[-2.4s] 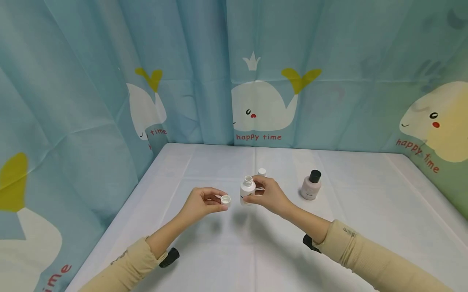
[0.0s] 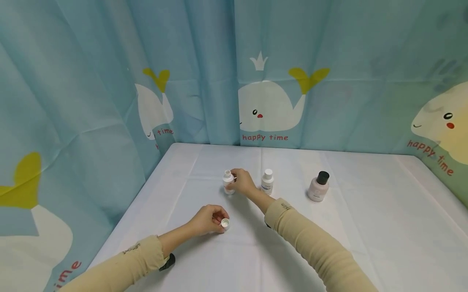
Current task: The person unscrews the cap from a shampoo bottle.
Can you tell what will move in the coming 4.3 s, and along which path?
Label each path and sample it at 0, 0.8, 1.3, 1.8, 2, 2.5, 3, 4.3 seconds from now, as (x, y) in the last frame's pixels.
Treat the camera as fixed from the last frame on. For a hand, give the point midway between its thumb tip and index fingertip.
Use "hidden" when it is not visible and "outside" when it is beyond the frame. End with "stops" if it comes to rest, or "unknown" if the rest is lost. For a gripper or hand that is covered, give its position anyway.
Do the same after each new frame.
right hand: (226, 182) (226, 182) (226, 182) (227, 182) (227, 182) (229, 182) (232, 183) (251, 201)

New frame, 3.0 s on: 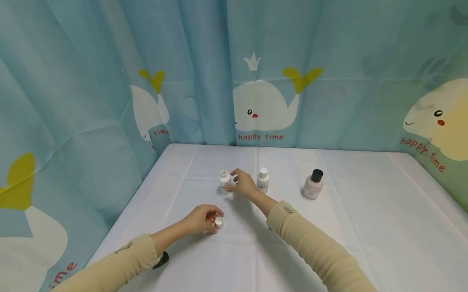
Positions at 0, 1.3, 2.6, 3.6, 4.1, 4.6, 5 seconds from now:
left hand: (220, 226) (219, 218) (243, 192) (266, 174) stops
right hand: (228, 183) (246, 200) (275, 199) (273, 188) (270, 182) (266, 182) (265, 182)

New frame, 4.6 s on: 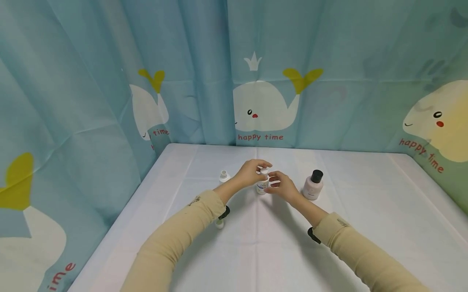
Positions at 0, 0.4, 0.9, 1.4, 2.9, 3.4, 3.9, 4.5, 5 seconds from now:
small white shampoo bottle: (263, 184) (263, 184) (263, 184) (265, 182) (270, 192) (271, 199) (271, 203) (274, 199) (274, 193)
white bottle cap: (263, 171) (264, 172) (265, 172) (266, 169) (263, 173) (263, 179) (262, 185) (265, 182) (267, 173)
left hand: (270, 172) (269, 173) (268, 172) (269, 169) (267, 175) (267, 180) (266, 186) (269, 181) (274, 176)
right hand: (266, 182) (265, 182) (261, 183) (264, 181) (267, 191) (268, 197) (268, 200) (270, 197) (269, 191)

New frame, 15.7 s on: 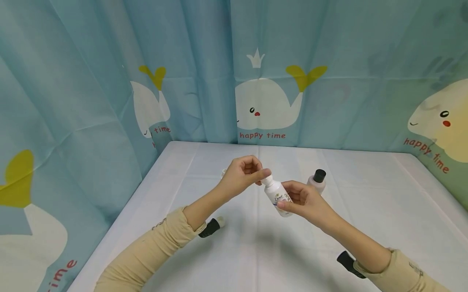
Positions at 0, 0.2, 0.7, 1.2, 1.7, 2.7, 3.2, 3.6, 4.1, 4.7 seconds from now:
small white shampoo bottle: (279, 199) (279, 198) (281, 198) (282, 195) (284, 192) (285, 193) (284, 194) (280, 196) (273, 194) (270, 192)
white bottle cap: (266, 178) (265, 177) (265, 175) (263, 172) (261, 175) (263, 196) (266, 206) (267, 216) (269, 222) (270, 225)
left hand: (266, 174) (267, 172) (267, 170) (262, 170) (261, 177) (266, 198) (268, 209) (268, 220) (271, 225) (271, 228)
right hand: (275, 198) (275, 198) (276, 196) (278, 195) (280, 193) (283, 193) (282, 195) (279, 197) (272, 194) (268, 191)

